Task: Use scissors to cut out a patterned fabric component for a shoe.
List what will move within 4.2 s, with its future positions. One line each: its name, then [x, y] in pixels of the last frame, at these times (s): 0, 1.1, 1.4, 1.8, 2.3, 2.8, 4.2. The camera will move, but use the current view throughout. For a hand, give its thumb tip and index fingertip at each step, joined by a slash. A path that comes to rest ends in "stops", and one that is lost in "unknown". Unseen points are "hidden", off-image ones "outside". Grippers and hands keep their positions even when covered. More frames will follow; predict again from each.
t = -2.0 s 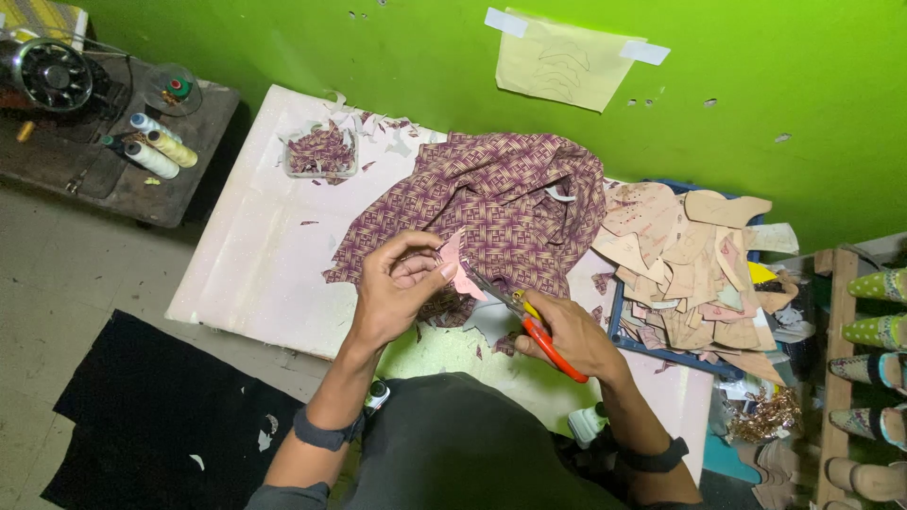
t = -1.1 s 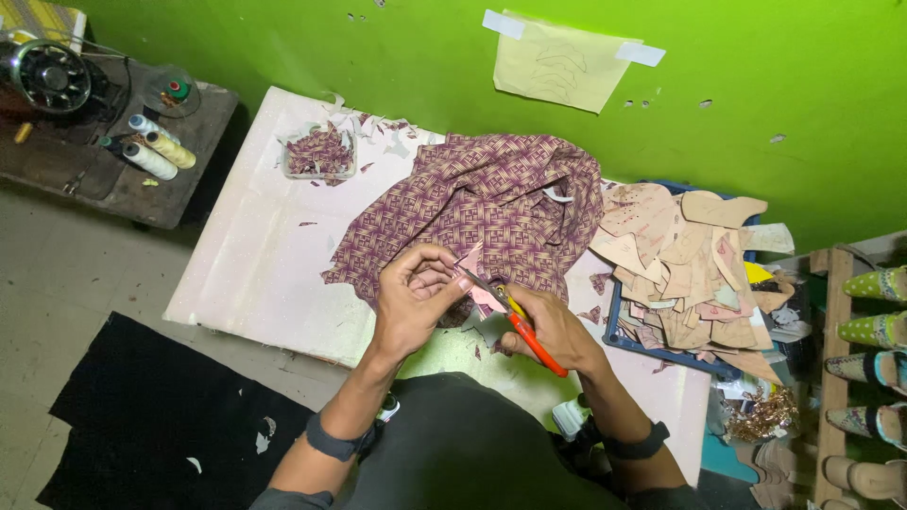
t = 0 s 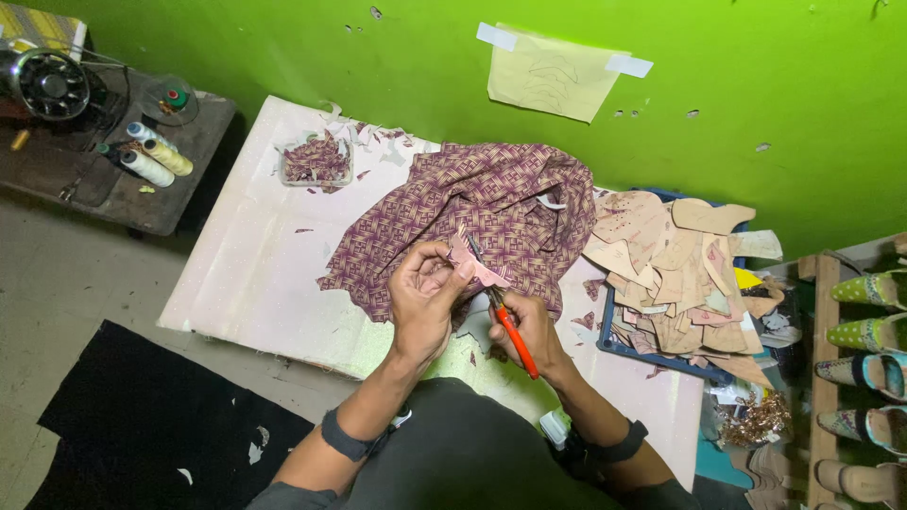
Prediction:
scissors with red and yellow handles: [499, 305] [543, 255] [539, 253] [525, 263] stops
small pink-backed patterned shoe piece: [472, 264] [472, 268] [478, 279] [473, 294] [466, 291] [464, 281] [464, 258]
right hand: [490, 334]/[501, 325] [491, 266]/[518, 262] [490, 270]/[515, 263] [482, 280]/[505, 273] stops

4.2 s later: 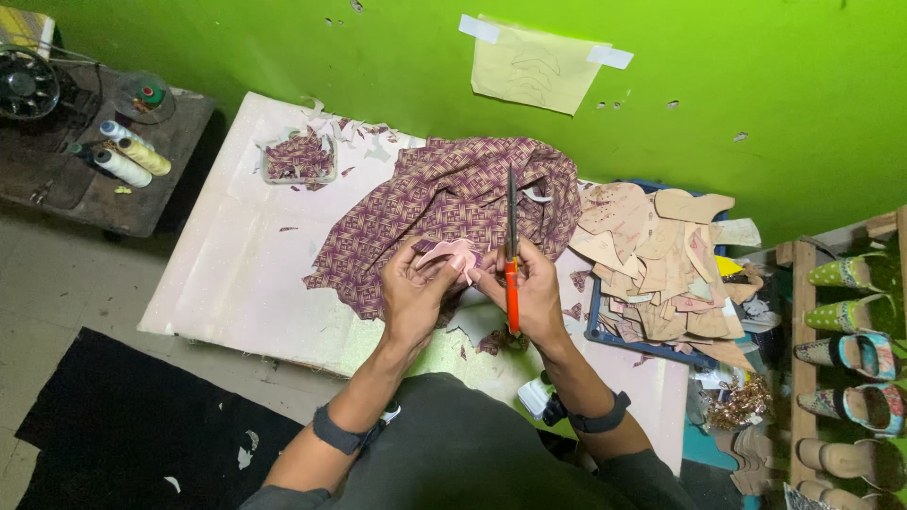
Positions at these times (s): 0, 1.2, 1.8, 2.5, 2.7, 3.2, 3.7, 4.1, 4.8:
scissors with red and yellow handles: [512, 261] [498, 293] [523, 255] [490, 292] stops
small pink-backed patterned shoe piece: [453, 254] [429, 231] [444, 241] [433, 228] stops
left hand: [457, 260]/[449, 243] [444, 242]/[426, 229] [458, 253]/[442, 234] [445, 238]/[429, 224] [445, 237]/[427, 226] [448, 238]/[430, 224] [447, 240]/[431, 227] [448, 242]/[434, 227] [445, 237]/[430, 219]
right hand: [474, 274]/[496, 268] [491, 311]/[490, 317] [474, 269]/[496, 264] [484, 314]/[484, 316] [478, 317]/[483, 318] [477, 321]/[479, 318] [474, 319]/[481, 314] [481, 320]/[486, 322] [479, 321]/[487, 322]

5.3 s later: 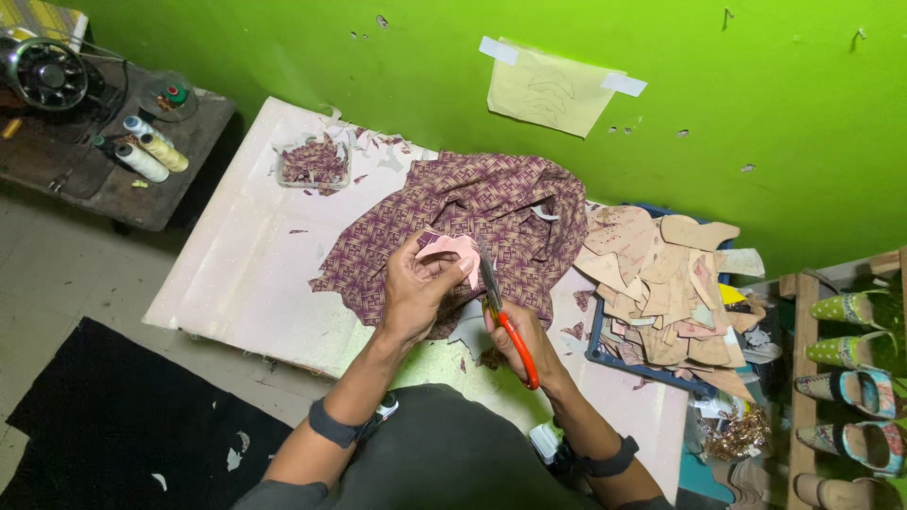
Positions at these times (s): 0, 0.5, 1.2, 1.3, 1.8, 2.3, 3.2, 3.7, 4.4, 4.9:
scissors with red and yellow handles: [497, 307] [500, 309] [502, 310] [502, 309] [500, 307] [539, 284] [510, 303] [496, 310] [497, 313] [537, 292]
small pink-backed patterned shoe piece: [456, 249] [459, 253] [469, 259] [471, 258] [471, 256] [479, 285] [461, 262] [466, 265] [463, 262] [480, 292]
left hand: [467, 265]/[457, 240] [468, 269]/[462, 247] [479, 277]/[474, 254] [480, 278]/[476, 257] [481, 273]/[477, 253] [487, 308]/[481, 289] [464, 263]/[462, 254] [469, 265]/[469, 259] [470, 262]/[469, 255] [484, 297]/[479, 293]
right hand: [502, 338]/[497, 334] [504, 341]/[501, 335] [504, 341]/[503, 336] [507, 340]/[502, 335] [496, 334]/[499, 342] [498, 293]/[518, 290] [496, 320]/[495, 315] [492, 333]/[487, 335] [502, 334]/[499, 348] [498, 303]/[515, 300]

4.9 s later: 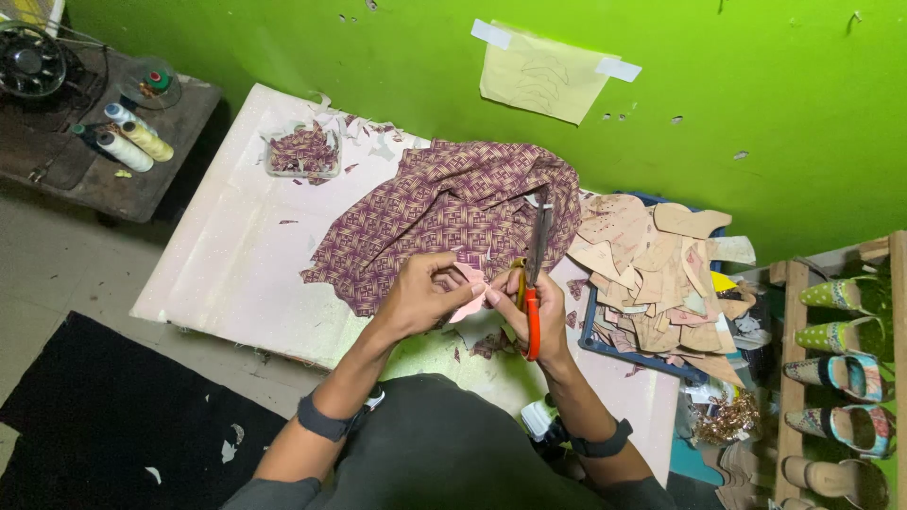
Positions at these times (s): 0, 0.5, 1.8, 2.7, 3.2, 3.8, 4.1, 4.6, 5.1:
scissors with red and yellow handles: [531, 282] [535, 278] [497, 311] [497, 315] [499, 316] [498, 313] [497, 311] [503, 314] [535, 289]
small pink-backed patterned shoe piece: [473, 282] [476, 284] [460, 271] [463, 274] [463, 274] [471, 277] [471, 276] [467, 276] [476, 300]
left hand: [478, 288]/[473, 283] [479, 277]/[478, 274] [462, 266]/[462, 260] [463, 268]/[456, 255] [463, 270]/[454, 259] [470, 272]/[462, 263] [470, 272]/[461, 262] [469, 276]/[463, 265] [480, 301]/[475, 291]
right hand: [492, 293]/[509, 290] [495, 286]/[512, 287] [498, 336]/[492, 332] [493, 337]/[496, 337] [496, 339]/[502, 341] [500, 339]/[496, 338] [500, 336]/[500, 342] [505, 341]/[499, 334] [493, 299]/[514, 295]

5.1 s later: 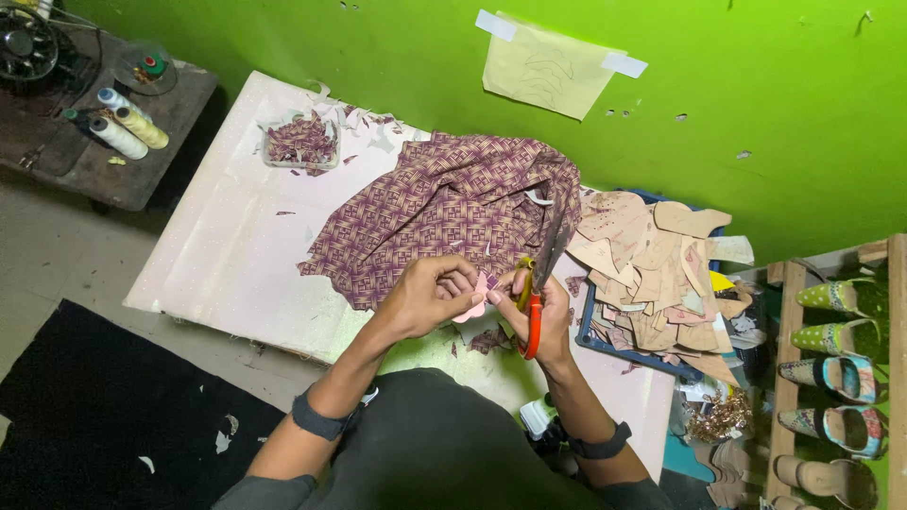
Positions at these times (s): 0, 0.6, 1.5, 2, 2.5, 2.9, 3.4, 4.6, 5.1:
scissors with red and yellow handles: [536, 286] [526, 282] [492, 308] [494, 307] [496, 306] [495, 305] [495, 304] [519, 301] [507, 353]
small pink-backed patterned shoe piece: [476, 296] [467, 273] [467, 271] [468, 272] [478, 275] [477, 274] [475, 274] [469, 281] [461, 318]
left hand: [480, 297]/[475, 287] [463, 268]/[464, 258] [465, 267]/[464, 252] [466, 266]/[465, 253] [477, 273]/[476, 259] [475, 270]/[473, 248] [473, 271]/[473, 251] [467, 280]/[470, 249] [459, 315]/[459, 299]
right hand: [493, 295]/[514, 292] [488, 295]/[508, 294] [488, 330]/[484, 329] [491, 331]/[498, 337] [494, 329]/[489, 330] [496, 328]/[491, 335] [495, 331]/[490, 330] [498, 311]/[524, 314] [508, 375]/[521, 357]

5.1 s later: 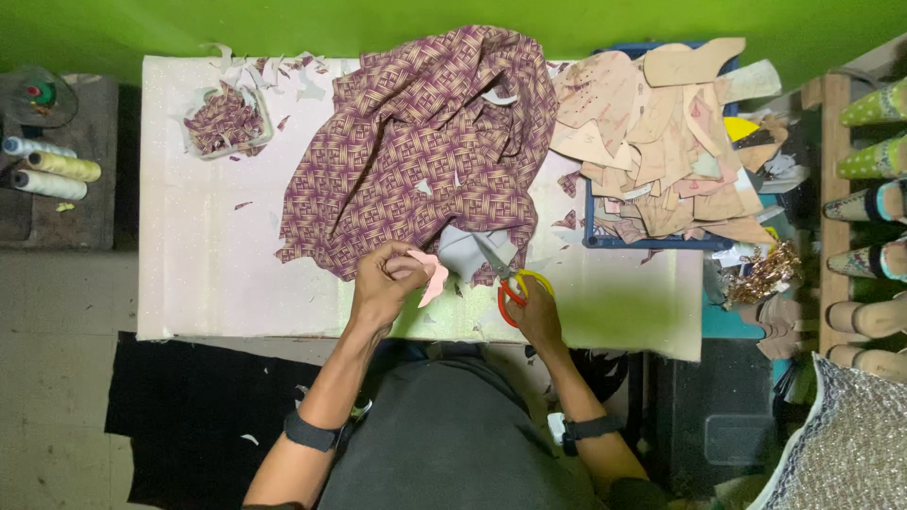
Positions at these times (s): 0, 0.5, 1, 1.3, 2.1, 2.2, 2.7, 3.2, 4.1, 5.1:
scissors with red and yellow handles: [507, 276] [484, 298] [470, 288] stops
small pink-backed patterned shoe piece: [432, 275] [415, 292] [337, 365] [251, 427] [90, 465] [82, 441] [79, 299] [116, 215] hidden hidden
clear plastic tub of fabric pieces: [227, 122] [227, 122] [227, 122] [227, 122] [227, 122] [227, 122] [227, 122] [227, 122] [213, 126] [227, 144]
left hand: [429, 272]/[425, 255] [410, 288]/[408, 280] [330, 363]/[328, 354] [233, 444]/[230, 418] [72, 471]/[71, 444] [69, 457]/[56, 428] [25, 306]/[33, 293] [90, 225]/[92, 204] [124, 115]/[125, 101] [160, 122]/[163, 106]
right hand: [510, 302]/[520, 280] [502, 315]/[503, 301] [373, 344]/[373, 334] [265, 420]/[269, 408] [88, 443]/[96, 441] [76, 418]/[84, 415] [93, 292]/[98, 286] [131, 211]/[131, 204] [141, 110]/[159, 95] [167, 121]/[178, 113]

